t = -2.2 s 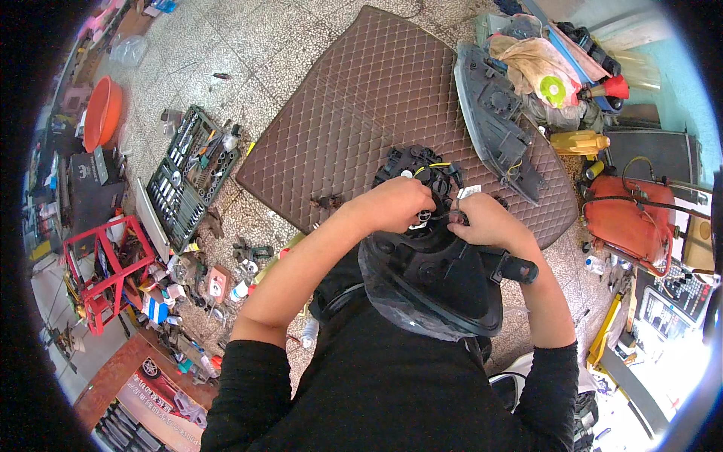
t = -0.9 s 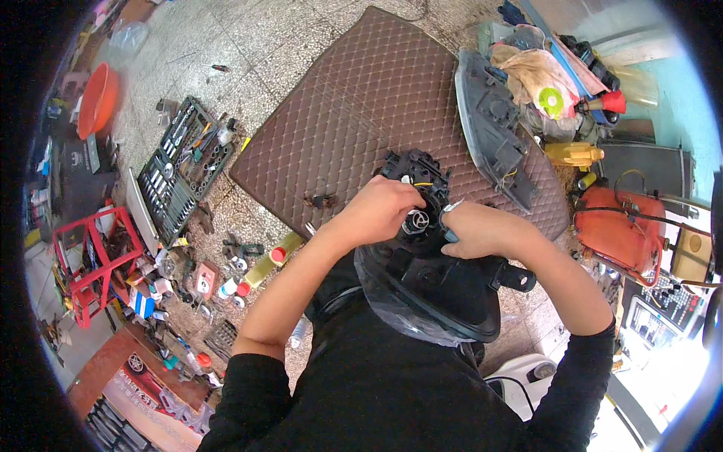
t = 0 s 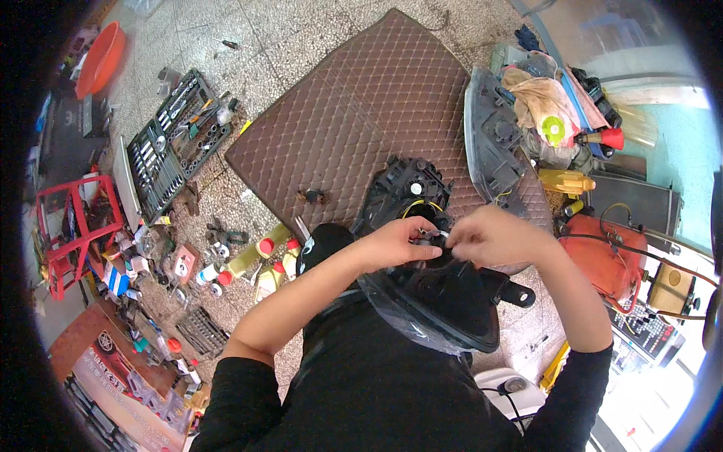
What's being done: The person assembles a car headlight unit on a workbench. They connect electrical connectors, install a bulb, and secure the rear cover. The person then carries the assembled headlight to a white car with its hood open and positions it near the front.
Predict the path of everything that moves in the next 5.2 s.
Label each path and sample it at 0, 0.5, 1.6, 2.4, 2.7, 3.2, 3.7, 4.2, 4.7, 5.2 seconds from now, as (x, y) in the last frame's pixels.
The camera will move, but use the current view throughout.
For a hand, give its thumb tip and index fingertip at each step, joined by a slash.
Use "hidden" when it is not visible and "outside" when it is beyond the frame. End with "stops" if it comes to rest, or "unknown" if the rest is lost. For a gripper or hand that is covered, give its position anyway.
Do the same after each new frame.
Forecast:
black car headlight unit with plastic film: (427, 267) (422, 261) (412, 257) stops
grey bulb driver module with tagged cable: (430, 241) (415, 267) (425, 273) (420, 273) (417, 272) (399, 245) (389, 230) (394, 208) (399, 191) (387, 206)
left hand: (439, 249)/(440, 235) (421, 275)/(412, 256) (426, 286)/(425, 265) (422, 286)/(419, 264) (419, 285)/(416, 265) (404, 256)/(400, 233) (395, 239)/(393, 221) (399, 217)/(398, 201) (408, 201)/(406, 183) (384, 216)/(388, 196)
right hand: (459, 254)/(459, 247) (447, 240)/(442, 230) (424, 250)/(448, 247) (421, 249)/(444, 250) (417, 248)/(443, 253) (423, 236)/(444, 253) (436, 249)/(431, 233) (437, 258)/(435, 235) (423, 256)/(439, 236) (418, 257)/(433, 226)

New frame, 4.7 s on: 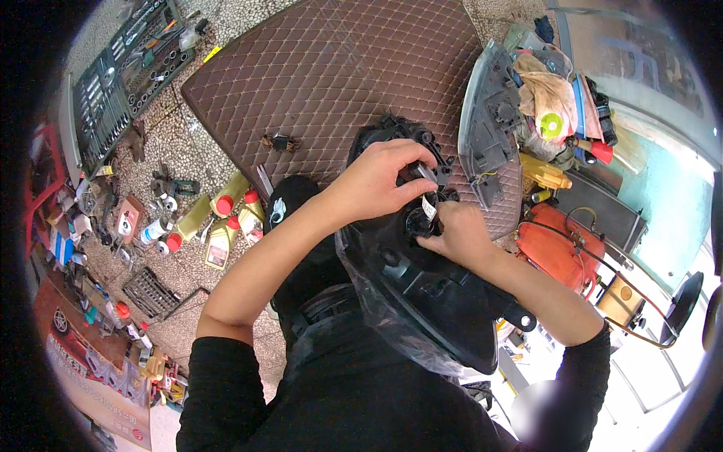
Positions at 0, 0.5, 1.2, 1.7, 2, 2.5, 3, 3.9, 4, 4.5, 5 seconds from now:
black car headlight unit with plastic film: (418, 251) (420, 249) (429, 257) (434, 263) (432, 263) (426, 260) stops
grey bulb driver module with tagged cable: (423, 174) (402, 187) (408, 223) (415, 217) (412, 211) hidden hidden hidden hidden hidden hidden
black connector plug with yellow wire: hidden hidden (459, 188) (450, 176) (449, 167) (438, 188) (438, 199) (441, 220) (442, 222) (436, 211) (432, 201)
left hand: (432, 188)/(432, 165) (396, 199)/(405, 175) (398, 242)/(412, 210) (404, 228)/(420, 203) (403, 217)/(417, 198) (387, 214)/(392, 212) (399, 234)/(392, 228) (410, 205)/(418, 194) (412, 210)/(419, 202) (398, 207)/(401, 195) (410, 206)/(411, 196)
right hand: (420, 241)/(439, 220) (419, 244)/(439, 211) (464, 203)/(449, 177) (452, 190)/(446, 160) (450, 181)/(445, 152) (437, 204)/(437, 180) (435, 211)/(442, 186) (434, 231)/(443, 209) (436, 236)/(440, 208) (431, 213)/(437, 199) (425, 201)/(437, 196)

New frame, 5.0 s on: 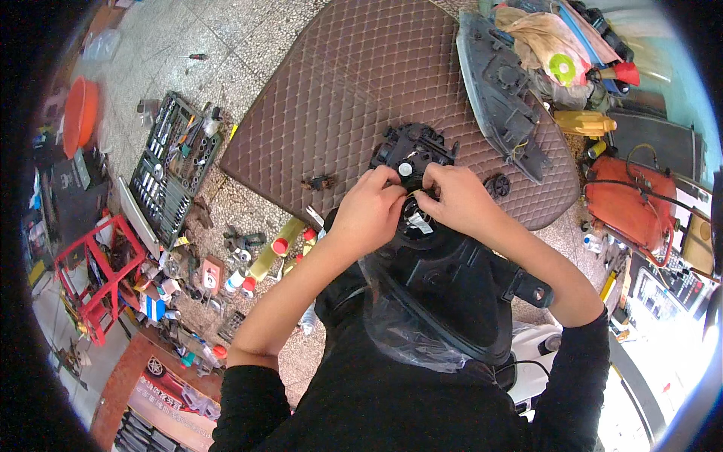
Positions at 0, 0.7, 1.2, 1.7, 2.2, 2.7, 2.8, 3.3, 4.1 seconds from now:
black car headlight unit with plastic film: (434, 253) (435, 253) (434, 253) (433, 252) (432, 251) (427, 250) (427, 250) (418, 248) (416, 244)
left hand: (404, 207)/(402, 198) (396, 211)/(392, 205) (412, 207)/(407, 198) (401, 204)/(400, 200) (401, 202)/(399, 198) (410, 192)/(403, 167) (407, 191)/(400, 165) (395, 226)/(401, 202) (356, 209)/(363, 191)
right hand: (418, 197)/(432, 189) (431, 204)/(428, 191) (434, 204)/(432, 196) (426, 191)/(429, 164) (443, 195)/(447, 174) (466, 207)/(468, 193) (467, 208)/(469, 194) (469, 212)/(471, 201) (469, 228)/(469, 216)

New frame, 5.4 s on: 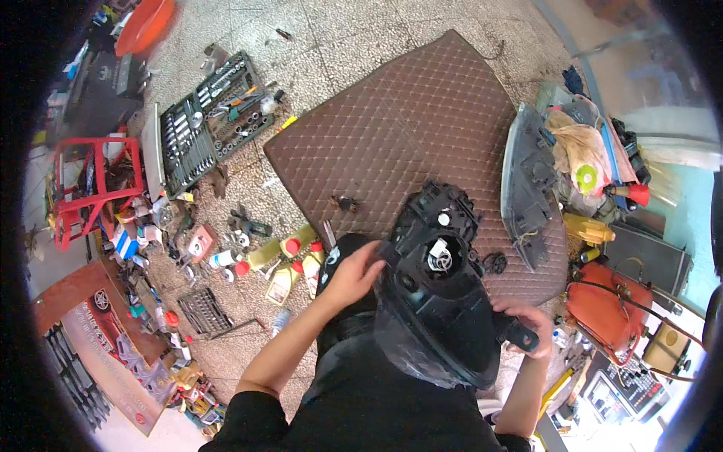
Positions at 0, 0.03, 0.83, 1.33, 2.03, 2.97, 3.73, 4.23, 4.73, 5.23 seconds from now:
black car headlight unit with plastic film: (436, 287) (437, 287) (436, 289) (435, 287) (435, 287) (463, 280) (447, 234) (437, 239) (422, 245) (427, 252)
left hand: (382, 265)/(378, 241) (382, 264)/(378, 240) (419, 264)/(434, 251) (421, 264)/(434, 251) (419, 263)/(437, 244) (417, 361)/(439, 318) (372, 279)/(355, 206) (374, 324)/(325, 267) (371, 347)/(334, 303) (382, 348)/(349, 307)
right hand: (511, 355)/(505, 314) (509, 354)/(505, 313) (485, 349)/(489, 307) (484, 345)/(490, 307) (483, 342)/(487, 303) (492, 286)/(489, 271) (482, 279)/(473, 275) (444, 246)/(435, 246) (439, 232)/(426, 233) (449, 249)/(439, 250)

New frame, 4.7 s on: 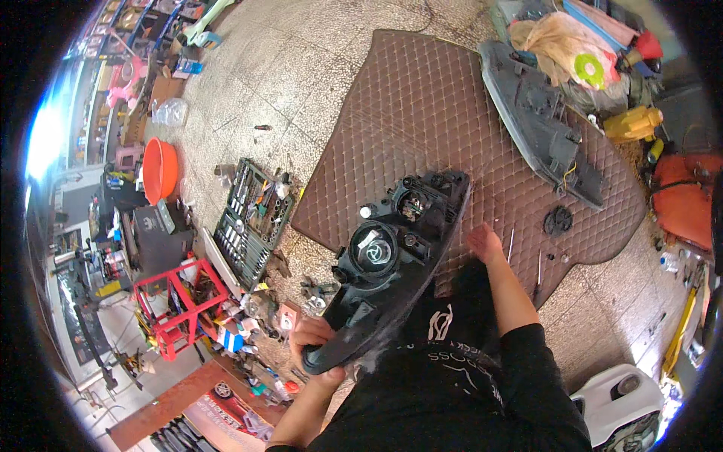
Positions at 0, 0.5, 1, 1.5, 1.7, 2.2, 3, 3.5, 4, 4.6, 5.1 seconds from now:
black car headlight unit with plastic film: (386, 264) (390, 271) (431, 237) (349, 298) (347, 316) (400, 309) (396, 290) (356, 285) (371, 278) (408, 261) (420, 268)
round black ribbed rear cover: (559, 220) (559, 220) (559, 220) (559, 220) (559, 220) (559, 220) (559, 220) (559, 220) (559, 220) (561, 217) (578, 255)
left hand: (343, 373)/(319, 340) (360, 373)/(332, 341) (335, 291)/(308, 270) outside/(152, 392) (128, 434)/(123, 387) (185, 282)/(207, 255) (206, 244)/(223, 225) (162, 368)/(169, 304) (259, 354)/(262, 342) (257, 334)/(277, 323) (307, 356)/(301, 356)
right hand: (483, 220)/(476, 226) (505, 231)/(498, 235) (470, 231)/(461, 235) (491, 218)/(470, 208) (504, 214)/(488, 202) (602, 280)/(599, 265) (603, 290)/(587, 274) (473, 234)/(463, 224) (466, 245)/(454, 237) (547, 219)/(569, 219) (569, 249)/(577, 251)

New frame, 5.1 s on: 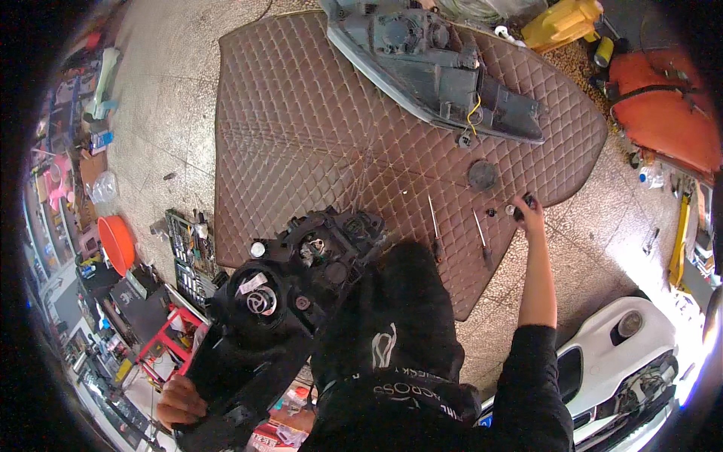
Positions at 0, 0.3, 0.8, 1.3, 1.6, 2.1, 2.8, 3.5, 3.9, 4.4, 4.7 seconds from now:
black car headlight unit with plastic film: (280, 311) (251, 348) (247, 391) (248, 394) (248, 394) (247, 389) (242, 384) (245, 377) (248, 376) stops
round black ribbed rear cover: (524, 206) (444, 244) (240, 350) (239, 358) (242, 358) (236, 352) (250, 338) (236, 338) stops
left hand: (188, 422)/(192, 419) (229, 439)/(218, 418) outside/(259, 443) outside/(269, 446) outside/(271, 446) outside/(269, 445) outside/(265, 445) outside/(274, 446) outside/(278, 445) stops
right hand: (514, 197)/(527, 193) (440, 254)/(454, 209) (315, 341)/(256, 301) (319, 344)/(264, 307) (319, 342)/(269, 305) (315, 334)/(282, 292) (313, 325)/(316, 304) (308, 327)/(301, 290) (313, 324)/(302, 296) (311, 326)/(293, 287) (315, 322)/(292, 287)

